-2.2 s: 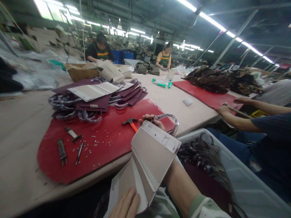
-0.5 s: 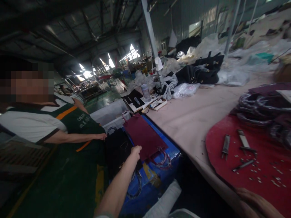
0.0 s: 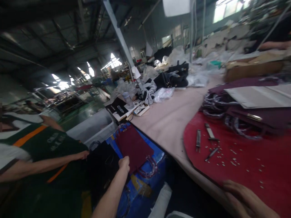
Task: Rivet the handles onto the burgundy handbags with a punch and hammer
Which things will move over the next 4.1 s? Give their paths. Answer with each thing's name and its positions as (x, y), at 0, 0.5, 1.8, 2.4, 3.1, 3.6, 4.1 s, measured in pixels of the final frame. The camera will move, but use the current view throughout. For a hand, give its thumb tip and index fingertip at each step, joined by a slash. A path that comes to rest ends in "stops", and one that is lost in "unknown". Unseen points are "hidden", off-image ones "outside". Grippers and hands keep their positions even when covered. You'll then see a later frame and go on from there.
burgundy handbag panel with metal clasp: (259, 96) (259, 96) (264, 76) (221, 144) (239, 191) (226, 195) (234, 209)
left hand: (129, 153)/(129, 156) (154, 144)/(152, 143) unknown
right hand: (230, 197)/(225, 188) outside outside outside unknown

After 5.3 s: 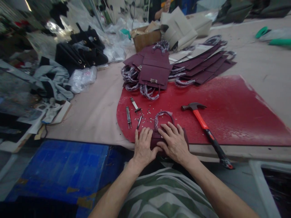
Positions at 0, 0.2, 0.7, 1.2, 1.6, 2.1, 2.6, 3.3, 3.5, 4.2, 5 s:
burgundy handbag panel with metal clasp: (159, 143) (159, 143) (158, 143) (165, 143) (165, 142) (165, 143) (164, 143) (164, 143) (163, 144) (164, 143) (169, 144)
wide two-prong metal punch with pale band: (135, 105) (135, 105) (135, 105) (135, 105) (135, 105) (138, 102) (135, 128) (140, 137) (140, 139) (143, 134) (148, 133)
left hand: (159, 146)/(153, 130) (155, 145)/(153, 131) (148, 141)/(149, 130) (132, 116)/(127, 121) (131, 109)/(128, 110) (142, 104)/(140, 104) (144, 131)/(144, 128) (149, 137)/(148, 135) (148, 137)/(149, 135) (150, 135)/(152, 134) (152, 136)/(154, 132)
right hand: (158, 142)/(158, 130) (160, 141)/(158, 130) (158, 143)/(158, 129) (158, 141)/(158, 128) (159, 141)/(158, 128) (158, 142)/(158, 129) (156, 142)/(158, 127) (156, 143)/(158, 127) (157, 143)/(158, 127) (157, 143)/(157, 127) (198, 126)/(201, 121)

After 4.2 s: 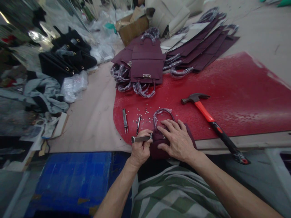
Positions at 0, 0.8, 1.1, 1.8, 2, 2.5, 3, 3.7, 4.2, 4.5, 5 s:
burgundy handbag panel with metal clasp: (167, 144) (173, 144) (173, 144) (173, 144) (173, 144) (174, 145) (171, 145) stops
claw hammer with orange and black handle: (212, 122) (213, 122) (225, 131) (227, 148) (212, 132) (229, 127) stops
wide two-prong metal punch with pale band: (142, 139) (147, 138) (149, 136) (149, 134) (149, 135) (148, 138) (147, 137) (178, 141) (181, 140) (181, 141) (187, 136)
left hand: (150, 138)/(151, 137) (153, 138)/(154, 134) (153, 138)/(155, 135) (154, 138)/(156, 135) (154, 138)/(155, 135) (153, 139)/(154, 135) (152, 138)/(153, 136) (182, 140)/(184, 137) (182, 138)/(185, 137) (181, 139)/(185, 137) (186, 136)/(188, 134)
right hand: (159, 144)/(157, 127) (202, 121)/(204, 114) (213, 123)/(216, 128) (213, 166)/(215, 167) (208, 142)/(217, 148) (192, 137)/(189, 122) (184, 142)/(182, 127) (184, 143)/(182, 128) (184, 143)/(183, 127) (185, 142)/(183, 127) (189, 140)/(186, 127)

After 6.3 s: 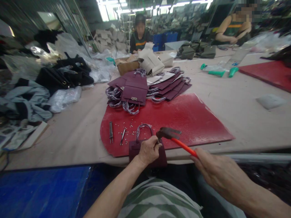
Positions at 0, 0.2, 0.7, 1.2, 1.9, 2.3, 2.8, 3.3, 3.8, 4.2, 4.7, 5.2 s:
claw hammer with orange and black handle: (195, 154) (199, 144) (184, 132) stops
wide two-prong metal punch with pale band: (159, 140) (159, 139) (156, 140) (91, 126) (84, 138) stops
flat dark two-prong metal punch: (111, 131) (111, 131) (111, 131) (111, 131) (111, 131) (111, 131) (111, 131) (111, 131) (111, 131) (111, 131) (112, 130) (117, 135)
left hand: (158, 144)/(160, 143) (158, 144)/(160, 143) (159, 144)/(161, 142) (93, 132)/(90, 138) (137, 147)/(138, 146) (133, 142)/(132, 142) (138, 145)/(139, 140) (144, 153)/(141, 140) (144, 153)/(142, 141) (117, 135)/(118, 135) (114, 132)/(109, 135) (124, 136)/(121, 136)
right hand: (199, 158)/(204, 163) (195, 146)/(200, 153) (161, 146)/(158, 138) (158, 146)/(156, 138) (158, 144)/(157, 142) (158, 140)/(160, 142) (153, 143)/(151, 134) (149, 151)/(147, 139) (148, 149)/(148, 139) (149, 148)/(148, 139) (149, 148)/(148, 139) (148, 151)/(147, 139)

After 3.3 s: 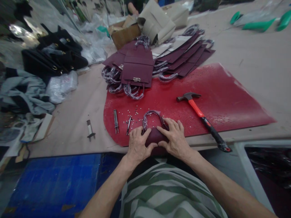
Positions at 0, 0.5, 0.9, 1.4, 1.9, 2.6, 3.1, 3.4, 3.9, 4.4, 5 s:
claw hammer with orange and black handle: (202, 117) (202, 117) (202, 117) (202, 117) (202, 117) (202, 117) (202, 117) (202, 117) (208, 126) (270, 167) (201, 124)
flat dark two-prong metal punch: (116, 121) (116, 121) (116, 121) (117, 120) (122, 127) (142, 137) (148, 137) (150, 136) (154, 134) (154, 132) (150, 137)
left hand: (154, 143)/(150, 129) (155, 143)/(151, 130) (122, 126)/(124, 125) (119, 121)/(114, 125) (128, 127)/(126, 127) (148, 137)/(151, 135) (154, 137)/(156, 135) (154, 138)/(156, 135) (154, 138)/(157, 136) (154, 138)/(156, 137) (153, 139)/(155, 135)
right hand: (160, 141)/(157, 127) (159, 139)/(157, 128) (160, 137)/(158, 127) (159, 137)/(158, 127) (158, 140)/(157, 128) (158, 141)/(157, 127) (158, 142)/(157, 128) (179, 127)/(179, 117) (197, 119)/(202, 123) (220, 163)/(222, 168) (193, 122)/(193, 117)

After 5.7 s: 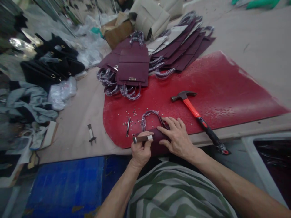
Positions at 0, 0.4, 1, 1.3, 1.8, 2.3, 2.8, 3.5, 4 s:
claw hammer with orange and black handle: (199, 118) (199, 118) (199, 118) (199, 118) (203, 120) (218, 134) (283, 167) (197, 120) (197, 120)
flat dark two-prong metal punch: (143, 139) (146, 138) (146, 134) (150, 137) (154, 137) (155, 136) (155, 135) (154, 137) (108, 125)
left hand: (150, 138)/(152, 135) (154, 139)/(155, 135) (153, 136)/(156, 133) (155, 137)/(158, 134) (157, 138)/(159, 136) (157, 138)/(159, 138) (156, 138)/(159, 138) (156, 138)/(158, 136) (120, 126)/(121, 127)
right hand: (161, 140)/(158, 127) (161, 140)/(157, 128) (160, 141)/(157, 127) (161, 141)/(158, 128) (194, 121)/(197, 115) (202, 126)/(208, 129) (233, 173)/(233, 173) (177, 128)/(174, 116) (162, 140)/(156, 127)

